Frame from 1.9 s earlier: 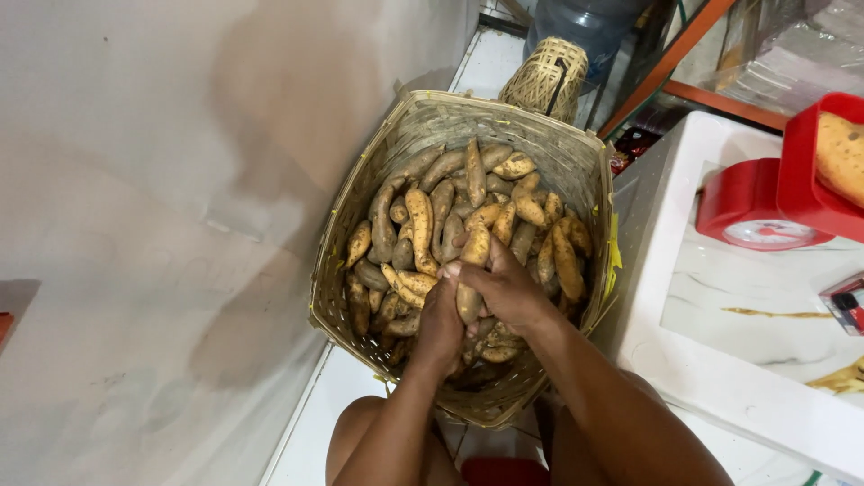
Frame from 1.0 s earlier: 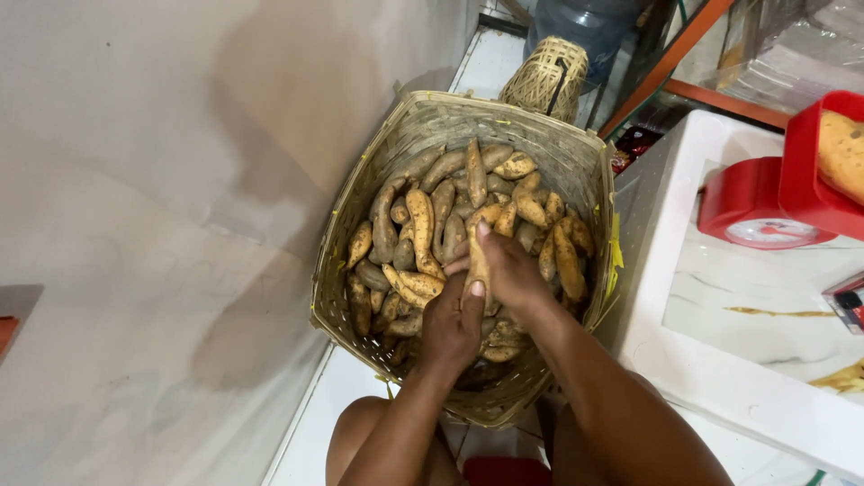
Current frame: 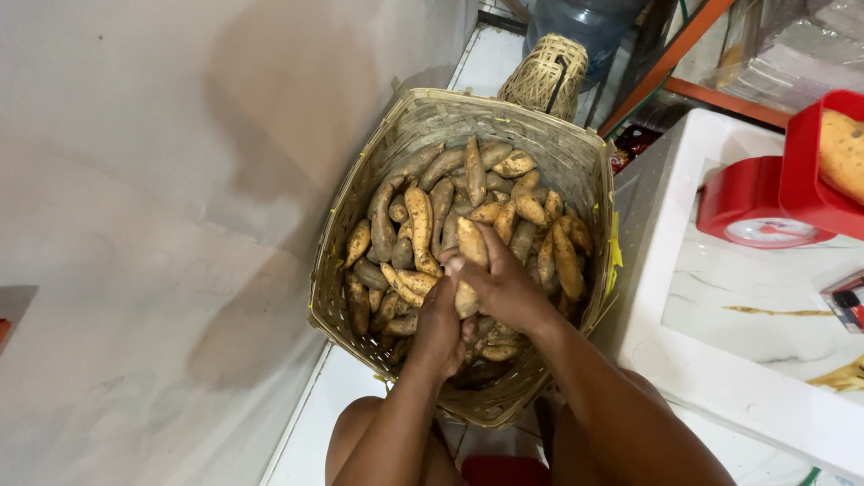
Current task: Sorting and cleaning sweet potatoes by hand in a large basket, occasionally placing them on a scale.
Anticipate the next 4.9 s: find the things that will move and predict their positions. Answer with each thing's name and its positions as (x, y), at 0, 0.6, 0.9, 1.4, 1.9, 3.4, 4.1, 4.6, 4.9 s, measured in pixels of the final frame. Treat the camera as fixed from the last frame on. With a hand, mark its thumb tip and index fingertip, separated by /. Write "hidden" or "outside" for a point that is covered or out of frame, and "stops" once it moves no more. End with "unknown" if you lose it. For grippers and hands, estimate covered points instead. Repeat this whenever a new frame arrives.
elongated tan sweet potato: (471, 267) (475, 275) (473, 266) (459, 275) (463, 275) (495, 276) (436, 261) (440, 285) (436, 282)
left hand: (448, 267)/(478, 287) (454, 273)/(480, 283) (464, 282)/(468, 276) (441, 268)/(472, 278) (441, 269)/(475, 281) (507, 305)/(490, 295) (411, 257)/(400, 249) (451, 280)/(436, 264) (438, 262)/(438, 258)
right hand: (461, 254)/(461, 229) (487, 223)/(465, 238) (453, 249)/(462, 256) (452, 265)/(453, 253) (460, 245)/(450, 241) (492, 215)/(479, 244) (460, 264)/(457, 251) (446, 342)/(452, 317) (443, 338)/(447, 325)

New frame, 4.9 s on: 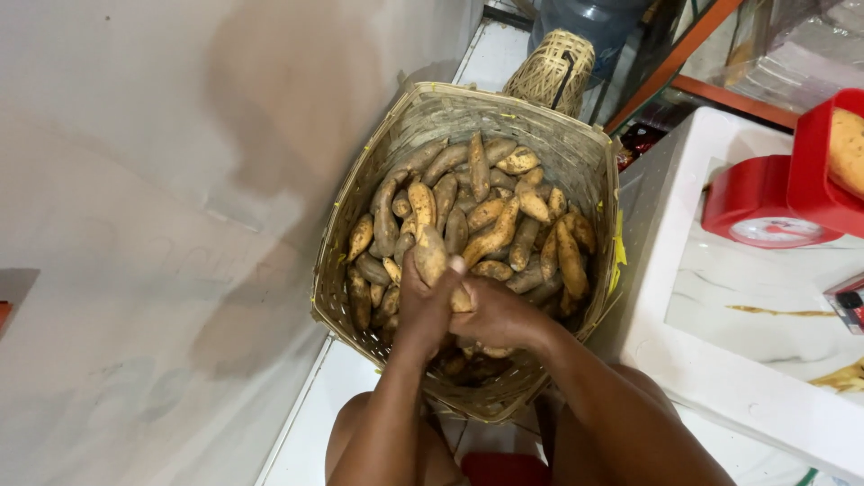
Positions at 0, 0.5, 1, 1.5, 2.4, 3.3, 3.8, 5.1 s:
elongated tan sweet potato: (441, 274) (440, 275) (442, 286) (441, 283) (437, 289) stops
left hand: (444, 253)/(444, 250) (448, 262)/(439, 247) (432, 252)/(444, 248) (444, 256)/(444, 259) (400, 248)/(429, 259) (412, 247)/(430, 253) (406, 244)/(432, 252) (427, 258)/(444, 261)
right hand: (447, 330)/(451, 318) (443, 327)/(433, 317) (439, 332)/(429, 305) (442, 328)/(432, 309) (435, 329)/(433, 295) (431, 330)/(443, 310) (432, 334)/(441, 320) (438, 340)/(429, 325)

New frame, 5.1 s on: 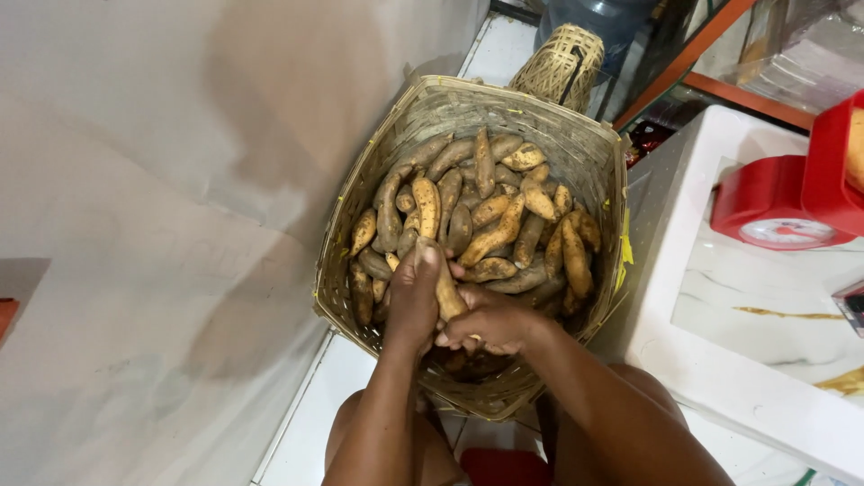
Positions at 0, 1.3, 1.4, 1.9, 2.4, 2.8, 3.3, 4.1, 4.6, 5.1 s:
left hand: (434, 257)/(449, 260) (454, 261)/(441, 260) (431, 249)/(447, 264) (448, 255)/(449, 258) (466, 264)/(452, 264) (474, 266)/(443, 257) (469, 266)/(449, 256) (420, 246)/(445, 253) (422, 246)/(449, 253) (430, 243)/(450, 268)
right hand: (443, 340)/(434, 324) (434, 326)/(440, 304) (435, 342)/(433, 327) (438, 338)/(441, 315) (438, 328)/(448, 326) (446, 329)/(456, 330) (447, 327)/(446, 306) (437, 340)/(433, 329) (432, 347)/(441, 339) (443, 351)/(446, 342)

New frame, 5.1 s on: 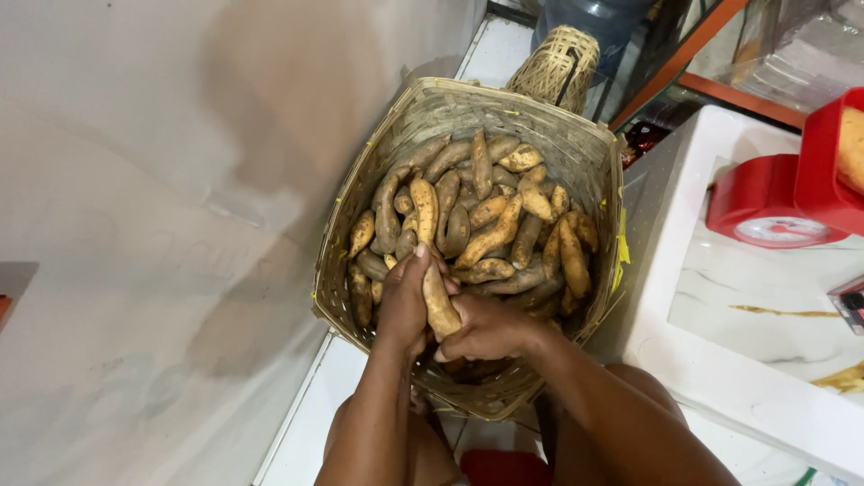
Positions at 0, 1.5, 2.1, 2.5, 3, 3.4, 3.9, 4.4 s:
elongated tan sweet potato: (439, 300) (439, 282) (436, 293) (435, 281) (440, 292) (440, 289) (464, 256) (485, 280)
left hand: (426, 242)/(446, 266) (459, 260)/(440, 256) (432, 247)/(442, 260) (468, 263)/(444, 260) (420, 242)/(442, 259) (407, 238)/(446, 257) (440, 252)/(453, 242) (465, 266)/(488, 260)
right hand: (440, 349)/(443, 341) (445, 322)/(452, 313) (431, 332)/(441, 326) (442, 328)/(450, 318) (439, 332)/(441, 314) (433, 324)/(442, 303) (457, 256)/(469, 237) (494, 222)/(482, 253)

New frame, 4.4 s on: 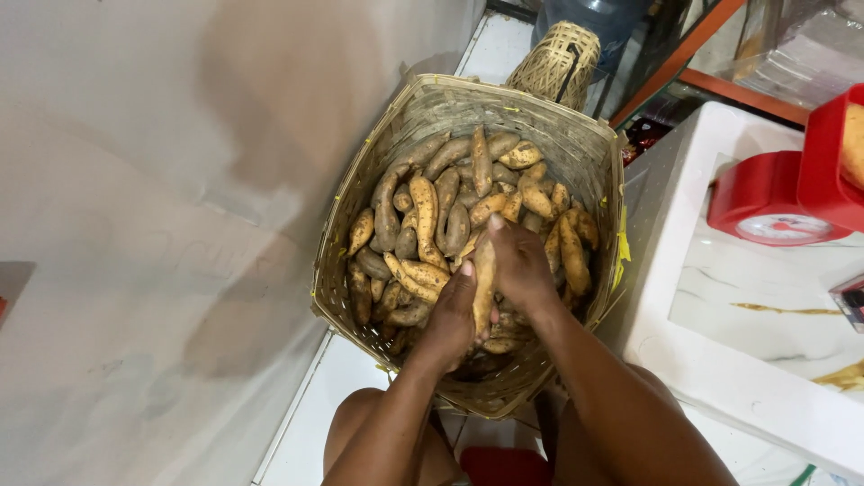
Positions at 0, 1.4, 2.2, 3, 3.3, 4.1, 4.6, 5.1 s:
elongated tan sweet potato: (483, 281) (477, 266) (470, 260) (476, 275) (478, 267) (484, 263) (483, 265) (477, 267)
left hand: (463, 266)/(486, 260) (454, 260)/(481, 270) (446, 254)/(470, 262) (449, 263)/(488, 285) (473, 272)/(489, 277) (489, 271)/(495, 280) (502, 292)/(482, 280) (498, 300)/(486, 289)
right hand: (492, 222)/(480, 253) (499, 213)/(483, 212) (505, 208)/(496, 213) (474, 232)/(467, 227) (483, 222)/(468, 241) (466, 241)/(468, 235) (465, 255)/(475, 246) (459, 272)/(469, 251)

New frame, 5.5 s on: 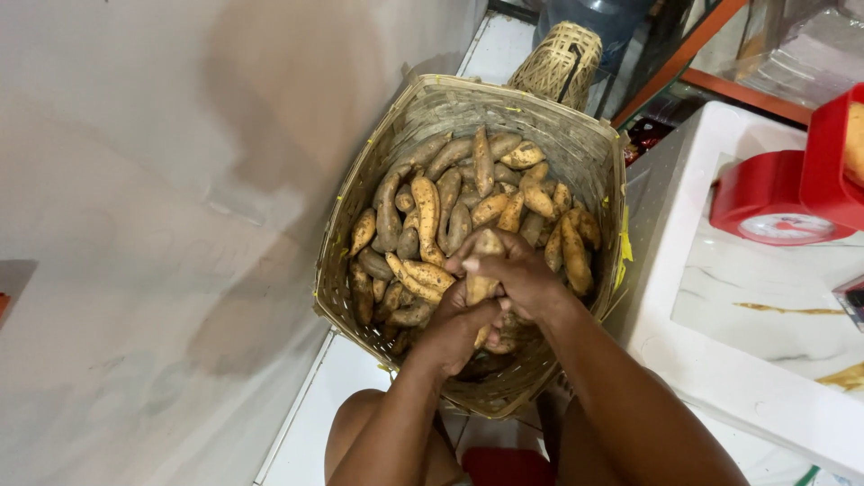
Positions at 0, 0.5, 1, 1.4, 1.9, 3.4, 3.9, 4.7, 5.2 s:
elongated tan sweet potato: (481, 281) (486, 281) (480, 275) (484, 280) (490, 281) (485, 276) (483, 276) (490, 287) (494, 296)
left hand: (510, 301)/(506, 289) (507, 303)/(502, 282) (500, 294)/(496, 278) (512, 311)/(510, 290) (510, 318)/(504, 305) (503, 305)/(496, 295) (494, 309)/(485, 301) (504, 326)/(509, 309) (517, 337)/(512, 332)
right hand: (458, 260)/(455, 252) (481, 225)/(462, 250) (477, 224)/(460, 237) (496, 209)/(466, 255) (484, 227)/(475, 252) (460, 259)/(466, 245) (460, 264)/(464, 248) (463, 289)/(463, 273) (479, 307)/(471, 290)

